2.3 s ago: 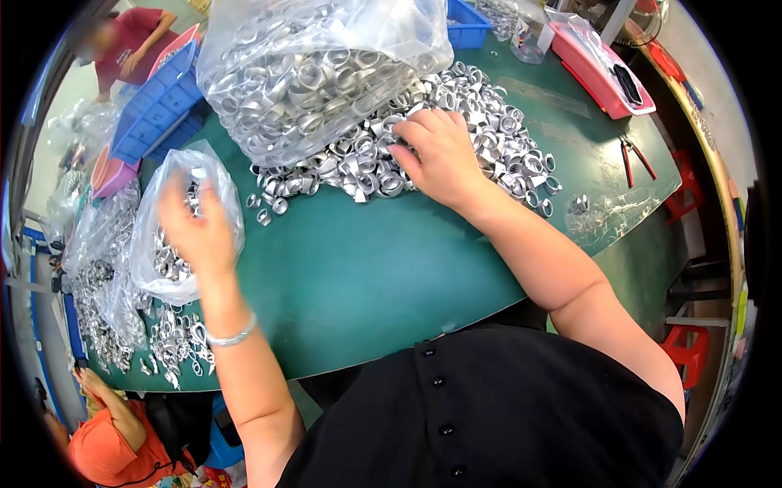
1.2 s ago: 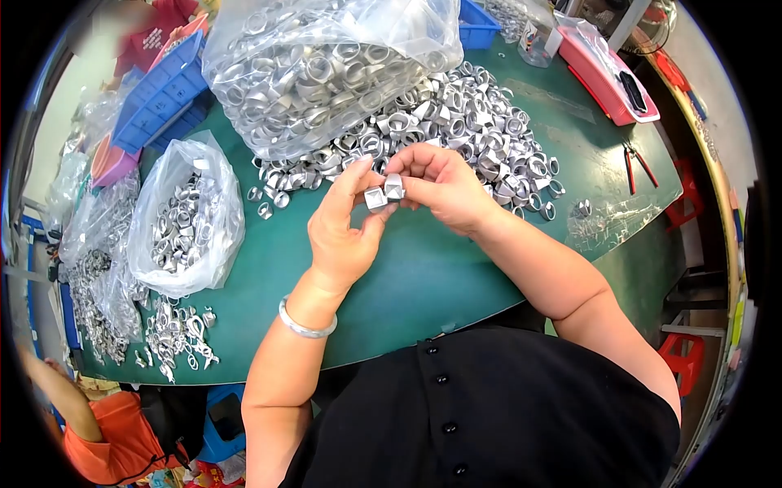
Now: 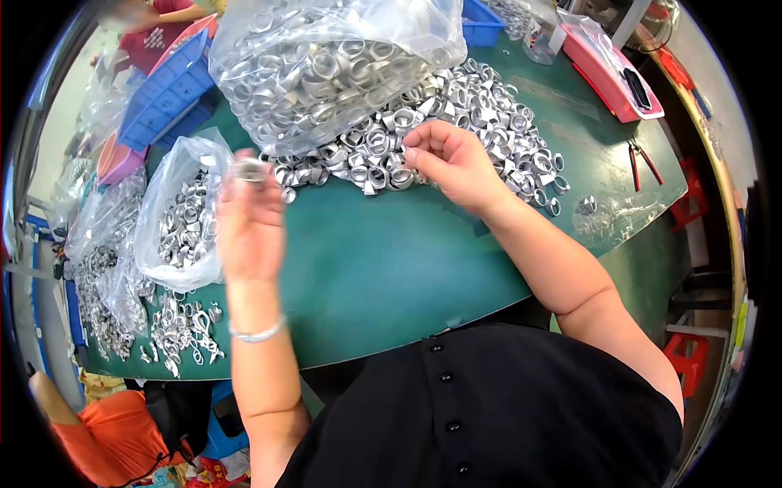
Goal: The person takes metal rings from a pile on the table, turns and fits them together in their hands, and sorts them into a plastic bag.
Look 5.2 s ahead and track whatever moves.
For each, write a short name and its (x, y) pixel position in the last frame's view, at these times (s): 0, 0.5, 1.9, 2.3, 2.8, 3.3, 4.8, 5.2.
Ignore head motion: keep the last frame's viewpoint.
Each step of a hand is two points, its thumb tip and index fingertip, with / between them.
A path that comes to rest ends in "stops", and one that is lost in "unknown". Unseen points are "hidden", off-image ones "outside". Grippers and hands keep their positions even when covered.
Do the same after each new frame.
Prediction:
silver metal ring: hidden hidden (364, 193) (360, 190) (207, 186) hidden hidden hidden
silver metal ring: hidden hidden (377, 184) (378, 197) (214, 199) hidden hidden hidden
silver metal ring: hidden hidden hidden hidden hidden (380, 146) (375, 191) (268, 189)
silver metal ring: hidden hidden hidden hidden hidden (410, 124) (391, 192) (279, 190)
left hand: (237, 185)/(246, 156) (366, 192)/(360, 181) (340, 184)/(367, 185) (334, 182)/(362, 188) (189, 186)/(200, 175) (385, 158)/(377, 149) (382, 202)/(390, 189) (262, 192)/(284, 178)
right hand: (408, 155)/(406, 149) (394, 156)/(386, 147) (389, 199)/(384, 182) (388, 211)/(385, 197) (416, 137)/(407, 123) (420, 136)/(416, 130) (402, 210)/(384, 159) (397, 199)/(391, 160)

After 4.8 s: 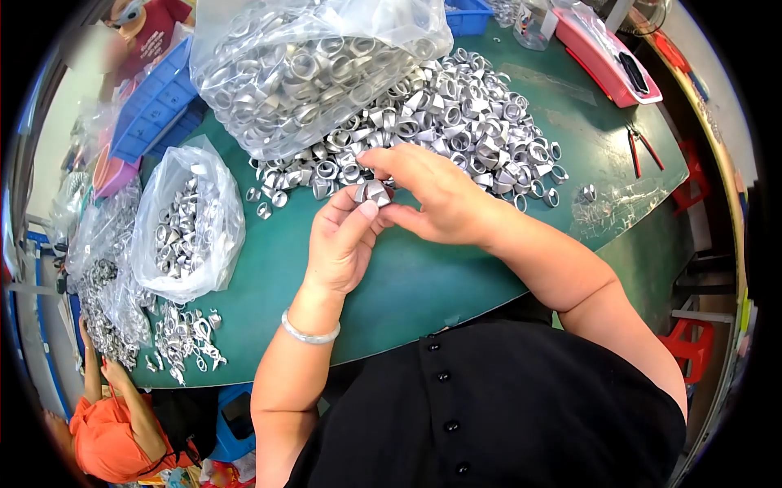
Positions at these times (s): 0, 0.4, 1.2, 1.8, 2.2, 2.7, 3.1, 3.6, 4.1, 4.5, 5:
silver metal ring: (363, 193) (253, 198) hidden hidden hidden hidden hidden hidden hidden hidden hidden
silver metal ring: (379, 193) (264, 198) hidden hidden hidden hidden hidden hidden hidden hidden hidden
silver metal ring: hidden hidden hidden hidden (313, 245) (339, 205) (345, 205) (342, 205) (331, 225) (323, 240) (330, 245)
silver metal ring: hidden hidden hidden (268, 231) (313, 259) (350, 230) (350, 227) (338, 224) (327, 224) (332, 215) (342, 227)
silver metal ring: hidden hidden hidden hidden (330, 232) (359, 197) stops
silver metal ring: hidden hidden hidden hidden (350, 237) (386, 206) stops
left hand: (370, 203)/(378, 189) (246, 202)/(268, 185) (271, 206)/(251, 181) (283, 242)/(265, 216) (321, 261)/(316, 228) (349, 242)/(333, 190) (338, 231)/(337, 191) (324, 227)/(332, 194) (309, 223)/(325, 199) (310, 217)/(332, 205) (325, 219)/(340, 224)
right hand: (392, 211)/(367, 160) (385, 200)/(376, 160) (338, 200)/(321, 188) (285, 217)/(288, 211) (354, 235)/(342, 232) (382, 199)/(375, 196) (379, 198)/(370, 195) (383, 193)/(374, 189) (383, 197)/(376, 195) stops

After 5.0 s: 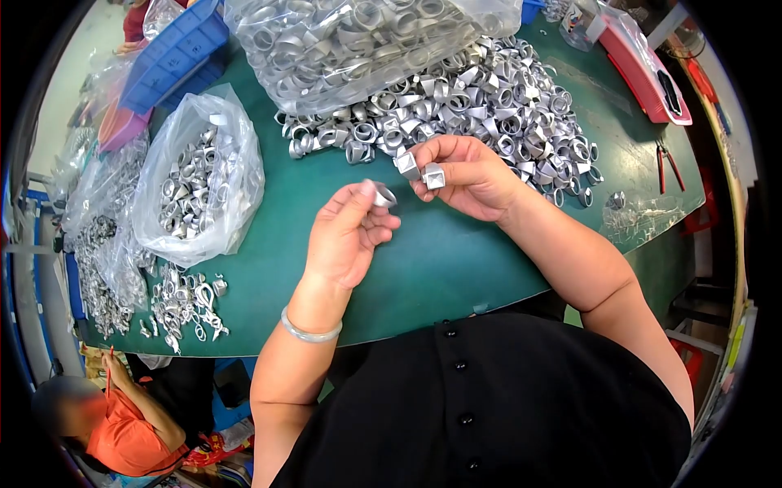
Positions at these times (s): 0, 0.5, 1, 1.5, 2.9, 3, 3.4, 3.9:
silver metal ring: (367, 214) (374, 220) (322, 207) hidden hidden hidden hidden hidden
silver metal ring: (382, 195) (406, 232) stops
silver metal ring: (407, 163) (389, 195) (324, 181) hidden hidden hidden hidden hidden
silver metal ring: (434, 177) (416, 201) (417, 193) (436, 160) (425, 190) (419, 196) (223, 169) hidden
silver metal ring: hidden hidden hidden hidden (408, 194) (405, 202) (218, 176) hidden
left hand: (365, 184)/(379, 192) (353, 176)/(393, 190) (299, 175)/(330, 173) (318, 165)/(308, 144) (399, 182)/(431, 193) (394, 181)/(424, 186) (204, 155)/(217, 142) (418, 257)/(419, 215)
right hand: (435, 172)/(423, 164) (416, 197)/(405, 190) (416, 190)/(406, 183) (432, 158)/(420, 149) (427, 182)/(410, 177) (422, 188)/(403, 180) (416, 225)/(399, 190) (423, 251)/(416, 236)

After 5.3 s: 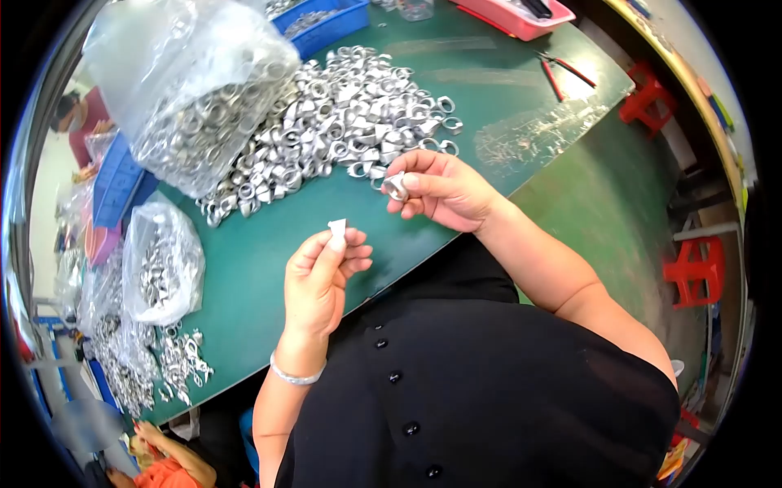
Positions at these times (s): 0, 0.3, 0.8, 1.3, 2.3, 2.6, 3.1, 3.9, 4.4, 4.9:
silver metal ring: (337, 232) (309, 238) (294, 238) (297, 241) (278, 246) (284, 244) (287, 245) (297, 247) stops
silver metal ring: (396, 187) (330, 218) (308, 230) (305, 236) (307, 230) (306, 233) (310, 239) stops
left hand: (335, 239)/(349, 231) (308, 248)/(318, 237) (296, 254)/(303, 240) (303, 257)/(305, 241) (282, 261)/(287, 247) (286, 258)/(295, 248) (292, 255)/(298, 247) (290, 250)/(300, 249) (295, 248)/(309, 247) (298, 249)/(311, 247)
right hand: (411, 179)/(393, 172) (339, 208)/(325, 207) (314, 236)/(300, 219) (311, 243)/(301, 225) (315, 228)/(295, 216) (313, 243)/(300, 222) (316, 252)/(300, 229) (317, 254)/(296, 233) (316, 255)/(302, 234) (319, 251)/(313, 241)

